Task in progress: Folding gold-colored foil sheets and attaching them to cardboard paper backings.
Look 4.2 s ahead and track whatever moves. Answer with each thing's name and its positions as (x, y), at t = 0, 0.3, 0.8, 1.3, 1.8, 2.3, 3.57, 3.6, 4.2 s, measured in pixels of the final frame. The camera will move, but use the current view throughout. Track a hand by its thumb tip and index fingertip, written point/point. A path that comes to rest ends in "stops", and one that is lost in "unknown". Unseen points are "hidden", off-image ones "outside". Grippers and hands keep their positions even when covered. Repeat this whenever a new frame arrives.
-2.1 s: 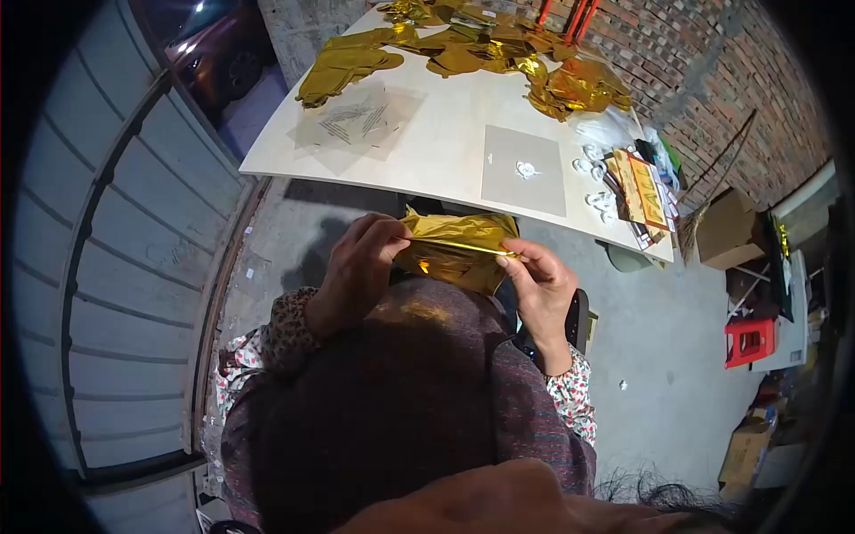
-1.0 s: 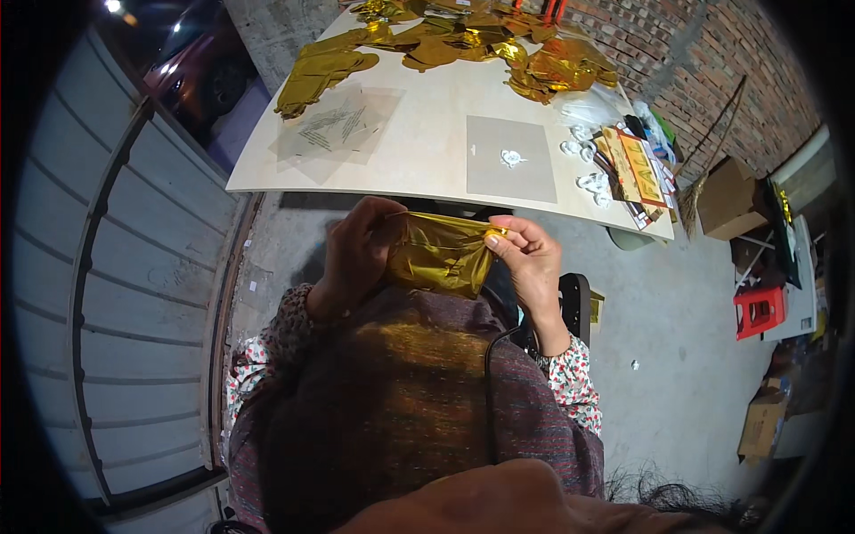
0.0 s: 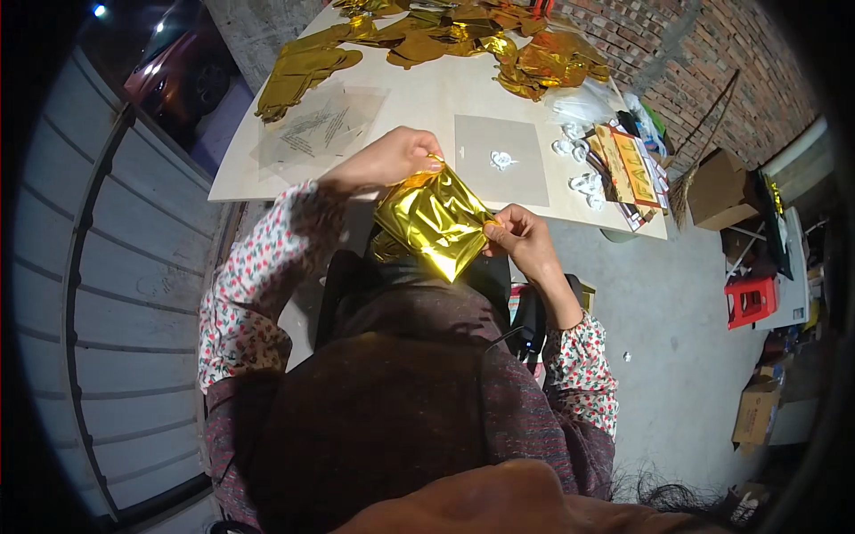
gold foil sheet: (434, 222) (458, 190) (466, 209) (478, 198) (473, 203) (475, 209) (473, 218) stops
left hand: (441, 165)/(440, 166) (480, 145)/(475, 145) (499, 162)/(501, 165) (465, 171)/(462, 174) (463, 153)/(466, 169) (462, 180)/(466, 178) (462, 186)/(465, 185) (462, 184)/(464, 184) (461, 181)/(481, 174)
right hand: (483, 226)/(489, 230) (497, 214)/(503, 206) (495, 190)/(493, 202) (506, 188)/(495, 193) (501, 192)/(501, 200) (498, 194)/(500, 204) (493, 195)/(492, 209) (493, 196)/(494, 211) (492, 189)/(485, 198)

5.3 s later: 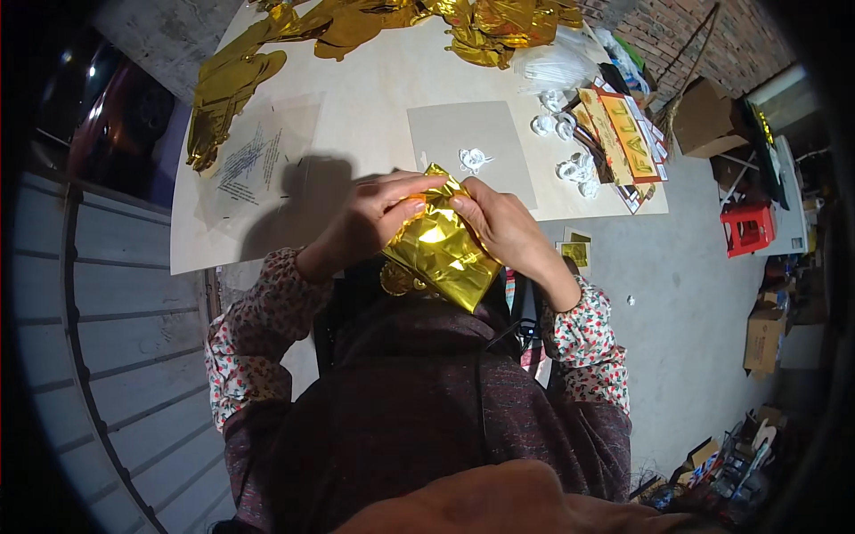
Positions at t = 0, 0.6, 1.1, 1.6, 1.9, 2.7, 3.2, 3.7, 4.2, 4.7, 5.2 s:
gold foil sheet: (440, 246) (485, 254) (481, 255) (464, 216) (466, 224) (461, 236) (465, 235) (470, 238) (469, 244) (458, 259) (455, 262)
left hand: (417, 204)/(440, 181) (425, 219)/(447, 228) (434, 228)/(463, 237) (453, 230)/(454, 211) (433, 220)/(440, 215) (419, 229)/(434, 224) (424, 225)/(432, 209) (423, 222)/(425, 205) (417, 222)/(423, 225) (423, 217)/(439, 238) (420, 236)/(439, 240)
right hand: (454, 201)/(463, 202) (508, 206)/(491, 209) (512, 204)/(497, 205) (508, 192)/(481, 193) (494, 203)/(472, 196) (495, 202)/(475, 201) (497, 203)/(477, 206) (499, 204)/(475, 203) (498, 206)/(476, 204) (490, 215)/(472, 210) (484, 214)/(467, 214)

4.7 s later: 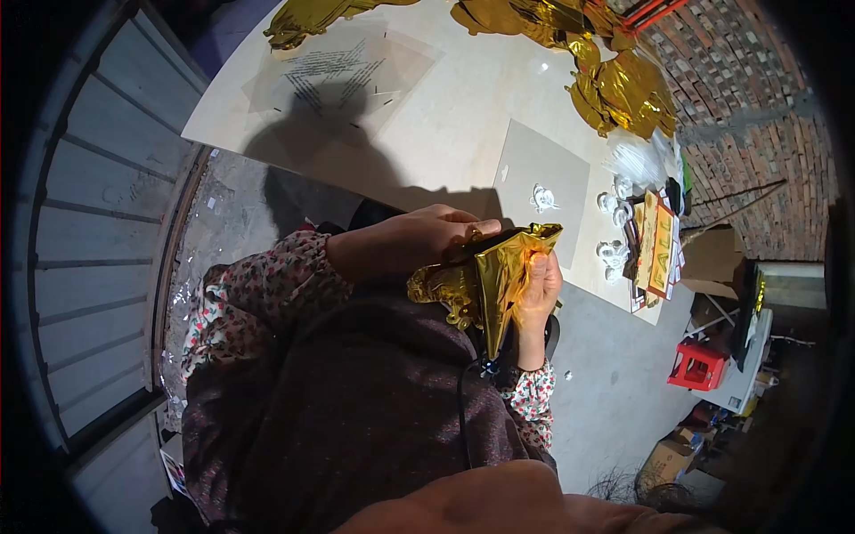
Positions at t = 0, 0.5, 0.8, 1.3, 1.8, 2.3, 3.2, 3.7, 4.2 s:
gold foil sheet: (494, 280) (494, 283) (494, 283) (498, 280) (498, 281) (502, 265) (493, 286) (488, 281) (488, 264)
left hand: (494, 230)/(489, 253) (493, 249)/(491, 256) (498, 242)/(498, 264) (479, 256)/(499, 260) (479, 259)/(476, 249) (482, 249)/(484, 234) (465, 286)/(478, 284) (465, 280)/(472, 270) (460, 260)/(472, 234)
right hand: (540, 257)/(522, 242) (538, 254)/(518, 244) (539, 254)/(520, 246) (537, 253)/(520, 240) (533, 252)/(515, 241) (535, 242)/(514, 238) (504, 244)/(476, 247) (508, 237)/(480, 247) (514, 241)/(490, 239)

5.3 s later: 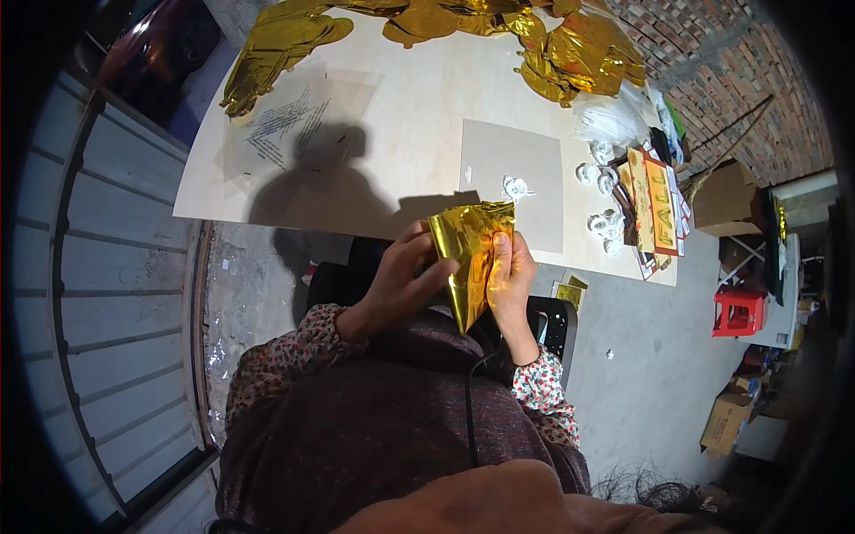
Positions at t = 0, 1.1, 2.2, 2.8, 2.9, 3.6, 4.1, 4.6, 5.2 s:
gold foil sheet: (472, 254) (511, 188) stops
left hand: (449, 258)/(449, 252) (496, 173)/(501, 163) (477, 162)/(488, 152) (491, 214)/(506, 155) (486, 214)/(505, 153) (485, 212)/(504, 179) (490, 235)/(508, 179) (503, 236)/(509, 164) (500, 246)/(519, 192)
right hand: (499, 235)/(486, 241) (542, 188)/(555, 163) (485, 223)/(508, 167) (489, 225)/(521, 167) (489, 226)/(520, 167) (490, 216)/(522, 166) (524, 200)/(526, 163) (522, 204)/(525, 171) (528, 205)/(531, 171)

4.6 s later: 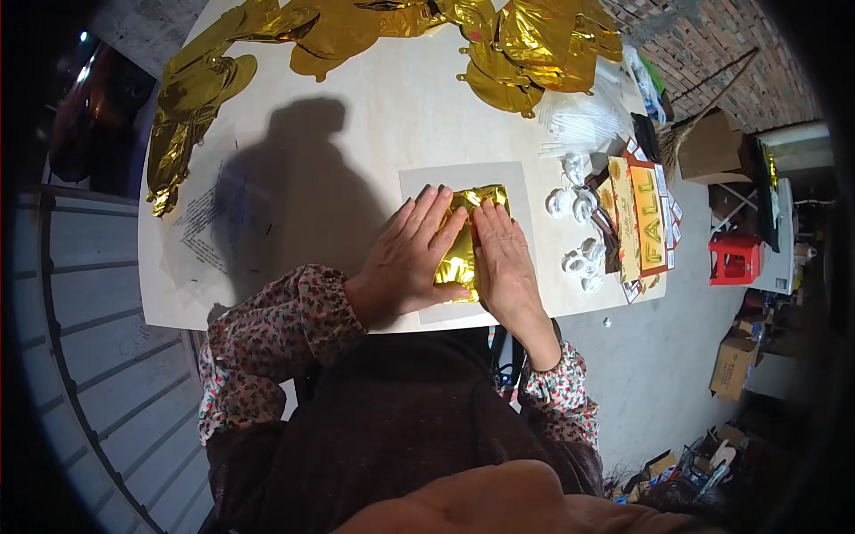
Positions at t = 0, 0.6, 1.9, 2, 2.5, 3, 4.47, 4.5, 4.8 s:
left hand: (464, 291)/(461, 209) (463, 302)/(476, 243) (466, 304)/(491, 267) (467, 303)/(490, 266) (469, 304)/(493, 263) (469, 304)/(498, 268) unknown
right hand: (483, 249)/(482, 210) (489, 250)/(488, 212) (485, 206)/(486, 197) (485, 205)/(485, 196) (485, 196)/(489, 191) (496, 184)/(498, 179) (454, 207)/(446, 200) stops

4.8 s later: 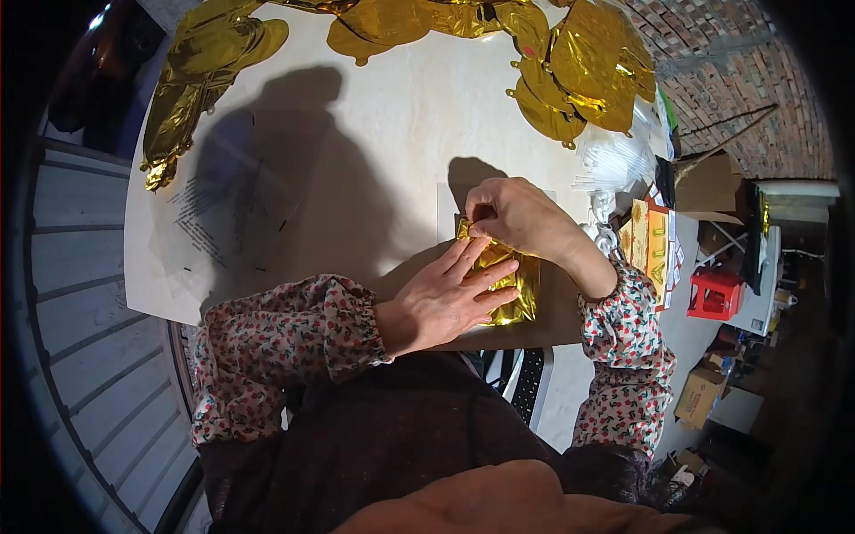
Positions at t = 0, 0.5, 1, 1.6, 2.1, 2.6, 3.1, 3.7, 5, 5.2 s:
right hand: (483, 228)/(479, 217) (482, 227)/(477, 219) (477, 228)/(477, 215) (482, 234)/(480, 226) (478, 228)/(478, 220) (473, 225)/(474, 213) (491, 229)/(496, 218) (479, 276)/(472, 222) (519, 319)/(521, 276) (507, 348)/(518, 307)

